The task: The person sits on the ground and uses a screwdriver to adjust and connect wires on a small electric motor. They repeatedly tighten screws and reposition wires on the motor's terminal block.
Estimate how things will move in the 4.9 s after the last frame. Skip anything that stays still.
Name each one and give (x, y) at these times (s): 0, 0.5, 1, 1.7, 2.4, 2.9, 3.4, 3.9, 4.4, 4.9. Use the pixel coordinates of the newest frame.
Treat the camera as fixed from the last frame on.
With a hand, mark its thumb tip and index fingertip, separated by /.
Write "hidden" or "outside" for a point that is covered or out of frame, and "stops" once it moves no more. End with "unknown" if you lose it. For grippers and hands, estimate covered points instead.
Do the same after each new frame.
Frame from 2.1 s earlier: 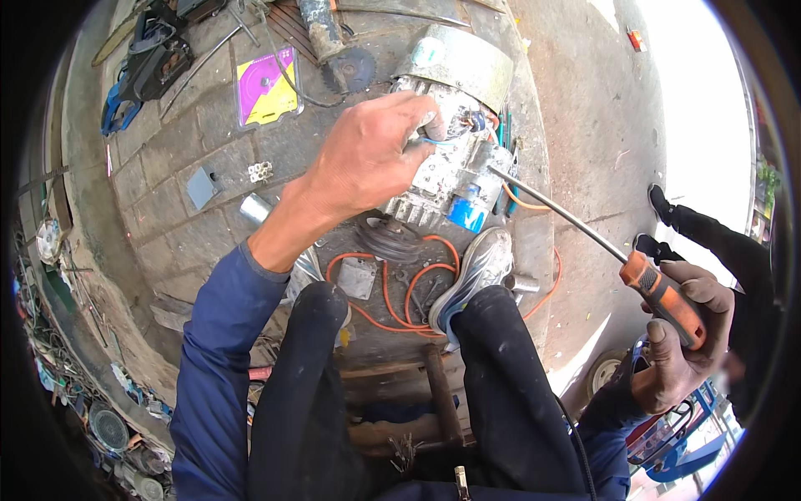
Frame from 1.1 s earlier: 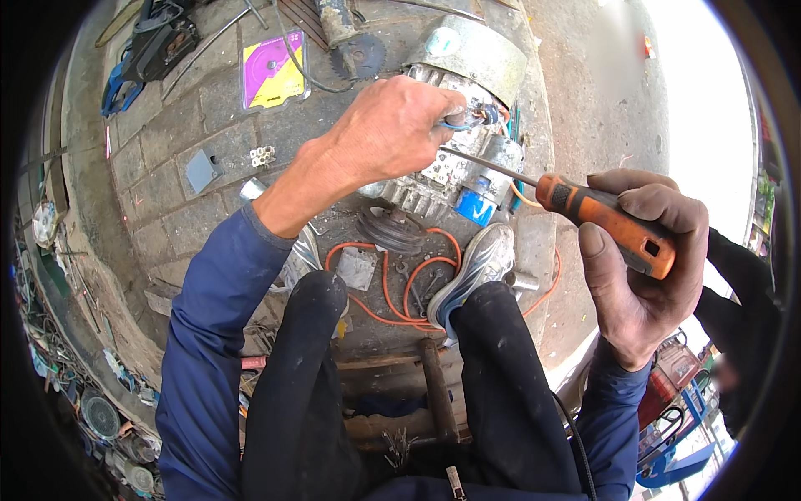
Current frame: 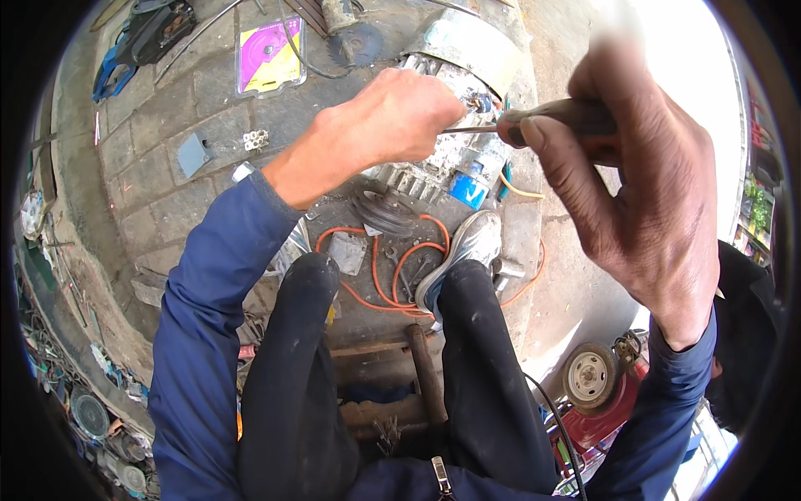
orange and black screwdriver: (519, 127) (515, 122) (526, 124) (537, 128) (550, 127) (544, 116) (545, 113) (558, 114) (569, 94) (624, 191)
left hand: (419, 124)/(436, 120) (415, 118)/(425, 116) (423, 118)/(437, 115) (420, 117)/(435, 114) (424, 117)/(439, 116) (429, 116)/(444, 114) (419, 117)/(430, 116) (425, 120)/(436, 118) (446, 133)/(441, 118) (428, 133)/(435, 115)
right hand: (542, 121)/(580, 103) (544, 153)/(560, 128) (547, 145)/(565, 117) (556, 145)/(566, 108) (560, 147)/(570, 105) (556, 147)/(562, 100) (554, 143)/(556, 92) (556, 144)/(554, 90) (569, 144)/(566, 88) (687, 183)/(691, 157)

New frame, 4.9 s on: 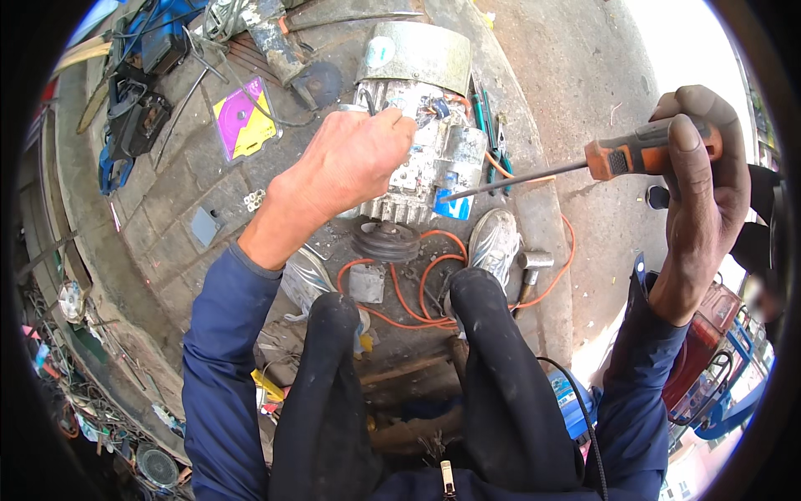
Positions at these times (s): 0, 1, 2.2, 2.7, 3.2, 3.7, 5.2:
orange and black screwdriver: (603, 160) (442, 130) (455, 140) (455, 143) (467, 145) (431, 148) (457, 191)
thin blue motor wire: hidden (384, 82) hidden hidden hidden hidden (404, 105)
left hand: (398, 155)/(397, 136) (394, 90)/(390, 94) (408, 105)/(397, 121) (408, 100)/(397, 119) (407, 97)/(404, 112) (406, 97)/(402, 109) (399, 124)/(399, 98)
right hand: (676, 126)/(673, 90) (408, 116)/(416, 110) (418, 126)/(434, 121) (415, 124)/(425, 120) (424, 138)/(435, 128) (398, 141)/(413, 126) (433, 128)/(428, 126)

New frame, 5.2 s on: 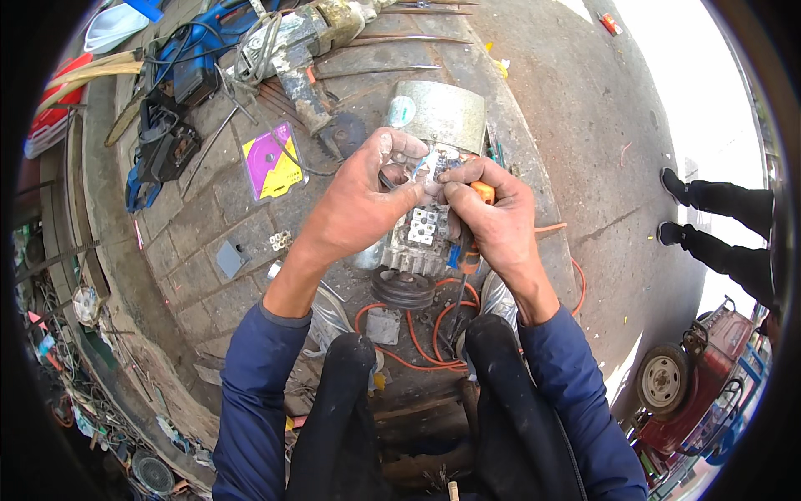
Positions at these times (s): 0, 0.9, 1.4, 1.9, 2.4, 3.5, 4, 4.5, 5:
orange and black screwdriver: (469, 248) (471, 247) (467, 244) (465, 243) (467, 256) (463, 274) stops
thin blue motor wire: (423, 167) (436, 167) (439, 165) (435, 166) (431, 175) (421, 198) (423, 199) (429, 195) (431, 194)
left hand: (418, 184)/(419, 159) (427, 180)/(424, 161) (435, 173)/(437, 169) (433, 178)/(433, 170) (425, 190)/(416, 169) (410, 209)/(414, 189) (412, 212)/(417, 190) (418, 208)/(422, 181) (419, 208)/(423, 181)
right hand: (449, 189)/(444, 187) (448, 182)/(445, 177) (450, 179)/(446, 173) (450, 181)/(447, 173) (444, 186)/(442, 180) (431, 207)/(432, 200) (430, 211)/(433, 207) (432, 210)/(439, 204) (437, 213)/(440, 198)

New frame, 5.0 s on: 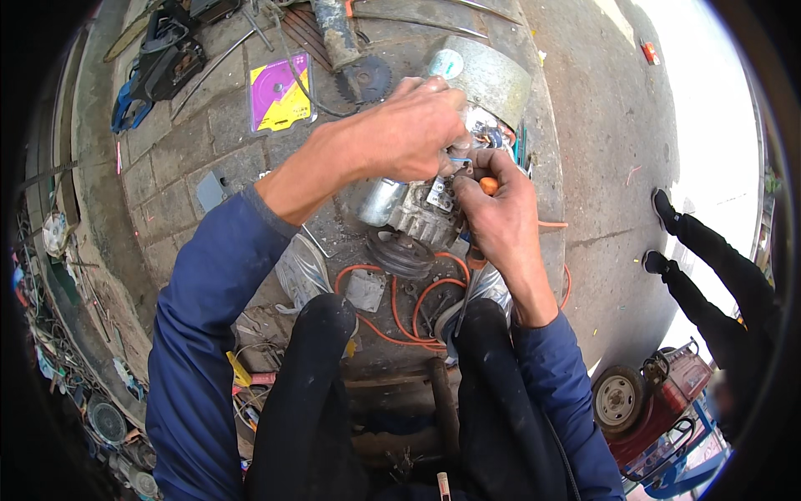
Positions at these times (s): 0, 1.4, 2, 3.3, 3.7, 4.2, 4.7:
orange and black screwdriver: (476, 257) (542, 217) (539, 213) (576, 137) (575, 131) (569, 143) (541, 174)
left hand: (442, 171)/(452, 144) (437, 151)/(443, 147) (439, 153)/(445, 148) (439, 151)/(448, 143) (444, 154)/(448, 145) (435, 151)/(445, 144) (433, 152)/(441, 148)
right hand: (462, 181)/(466, 166) (710, 276)/(711, 202) (704, 257)/(704, 195) (685, 76)/(658, 30) (681, 68)/(655, 27) (686, 82)/(666, 35) (601, 173)/(627, 108)

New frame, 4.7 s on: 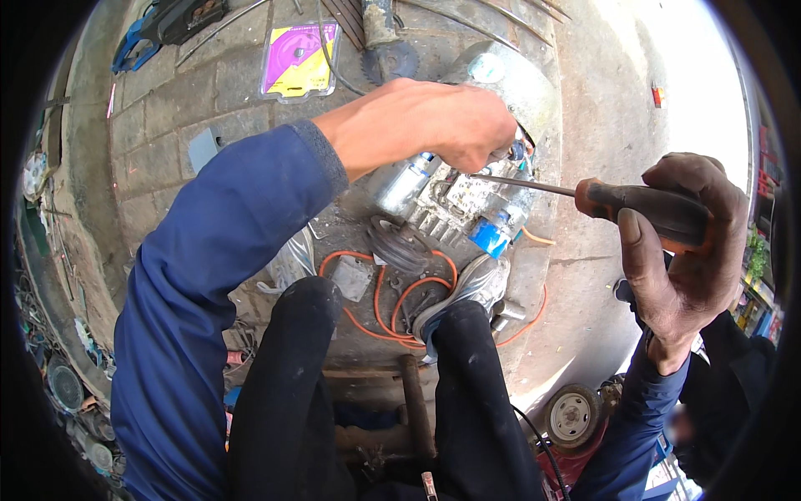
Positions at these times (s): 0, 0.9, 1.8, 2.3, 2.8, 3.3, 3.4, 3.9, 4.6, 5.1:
orange and black screwdriver: (589, 197) (580, 212) (606, 177) (601, 197) (579, 209) (547, 250) (556, 235) (570, 218) (576, 200) (576, 207)
right hand: (639, 207)/(677, 161) (622, 257)/(640, 230) (648, 196)/(662, 177) (639, 227)/(656, 204) (616, 253)/(645, 192) (570, 314)/(605, 268) (582, 302)/(621, 252) (611, 263)/(655, 216) (609, 235)/(661, 166) (620, 244)/(655, 164)

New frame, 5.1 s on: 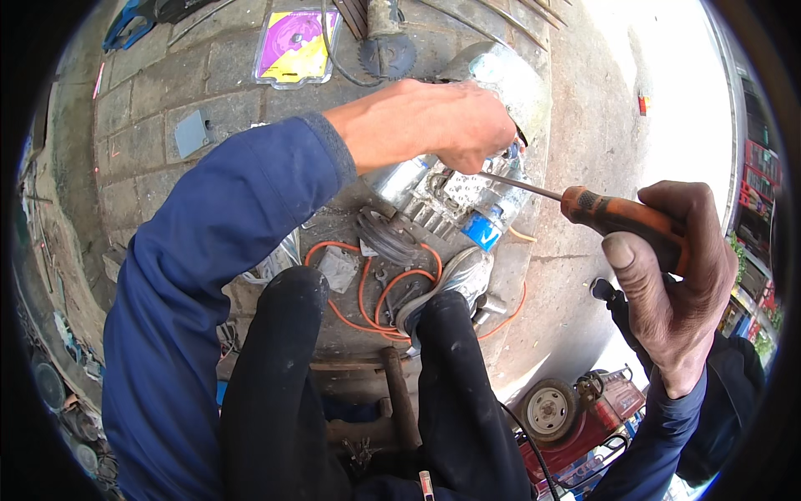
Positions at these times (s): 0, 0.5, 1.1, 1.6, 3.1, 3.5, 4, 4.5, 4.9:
orange and black screwdriver: (576, 204) (581, 204) (569, 206) (579, 200) (569, 199) (562, 200) (570, 184) (561, 187) (621, 230)
right hand: (614, 239)/(648, 171) (623, 242)/(652, 173) (600, 241)/(651, 180) (607, 254)/(651, 171) (597, 236)/(638, 186) (589, 222)/(650, 185) (587, 205)/(638, 167) (584, 211)/(622, 177) (640, 256)/(683, 232)

